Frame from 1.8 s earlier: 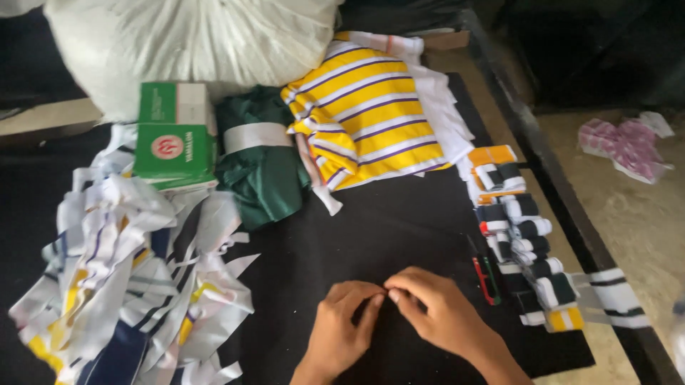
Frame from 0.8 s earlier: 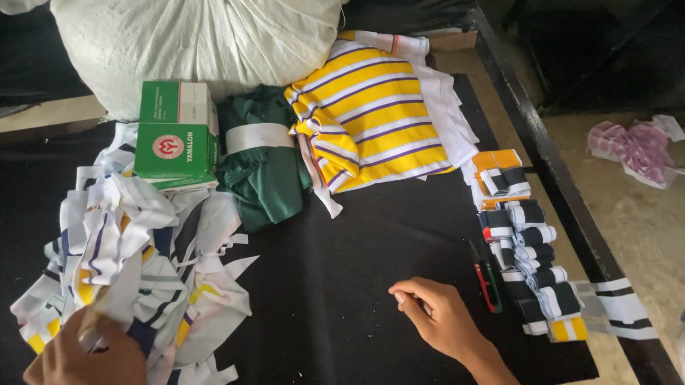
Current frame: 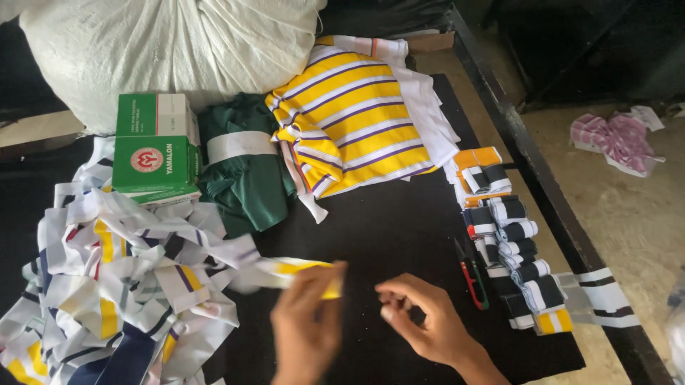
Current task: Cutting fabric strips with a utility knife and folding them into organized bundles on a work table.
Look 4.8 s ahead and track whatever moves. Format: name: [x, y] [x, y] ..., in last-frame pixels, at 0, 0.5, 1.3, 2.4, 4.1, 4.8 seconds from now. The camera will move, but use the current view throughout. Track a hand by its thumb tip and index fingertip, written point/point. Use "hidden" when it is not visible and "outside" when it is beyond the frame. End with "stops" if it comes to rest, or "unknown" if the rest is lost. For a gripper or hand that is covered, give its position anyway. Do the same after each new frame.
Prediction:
yellow and white fabric strip: [304, 273] [363, 278] [459, 291] [417, 242] [401, 261] [403, 274]
left hand: [327, 297]/[343, 270] [401, 319]/[396, 266] [413, 339]/[420, 322] [355, 311]/[369, 294] [390, 382]/outside [396, 355]/[400, 332]
right hand: [383, 312]/[376, 293] [396, 300]/[391, 287] [492, 272]/[489, 271] [439, 225]/[438, 218] [446, 325]/[420, 314] [410, 356]/[403, 340]

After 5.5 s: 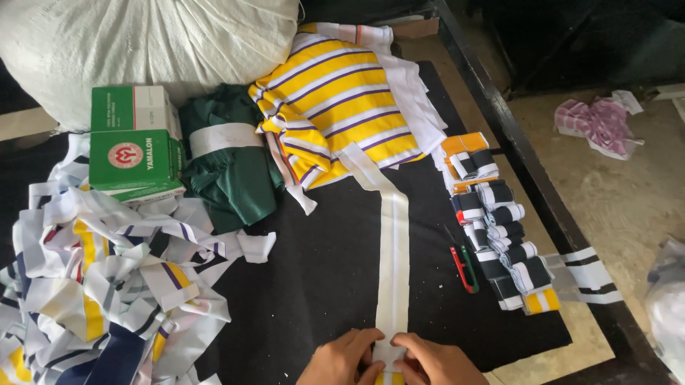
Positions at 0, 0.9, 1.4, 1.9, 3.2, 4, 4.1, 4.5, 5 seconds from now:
yellow and white fabric strip: [393, 262] [393, 261] [393, 259] [394, 258] [393, 254] [392, 241] stops
left hand: [377, 363]/[383, 337] [380, 370]/[384, 363] [367, 360]/[376, 357] [372, 358]/[373, 356] [362, 335]/[379, 322] [365, 326]/[374, 312] [364, 325]/[373, 311] [366, 328]/[376, 318] [365, 308]/[378, 293]
right hand: [398, 368]/[392, 345] [389, 382]/outside [408, 368]/[403, 364] [398, 338]/[394, 329] [398, 358]/[399, 352] [400, 302]/[399, 298] [399, 302]/[399, 297] [397, 326]/[395, 312] [395, 327]/[391, 315]

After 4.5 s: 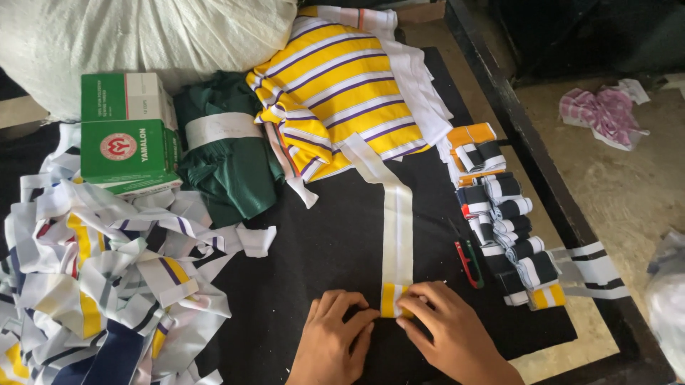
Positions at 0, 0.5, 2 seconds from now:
left hand: [370, 323]/[380, 313] [368, 303]/[382, 287] [378, 309]/[371, 308]
right hand: [401, 321]/[399, 306] [399, 321]/[395, 310] [394, 286]/[390, 279]

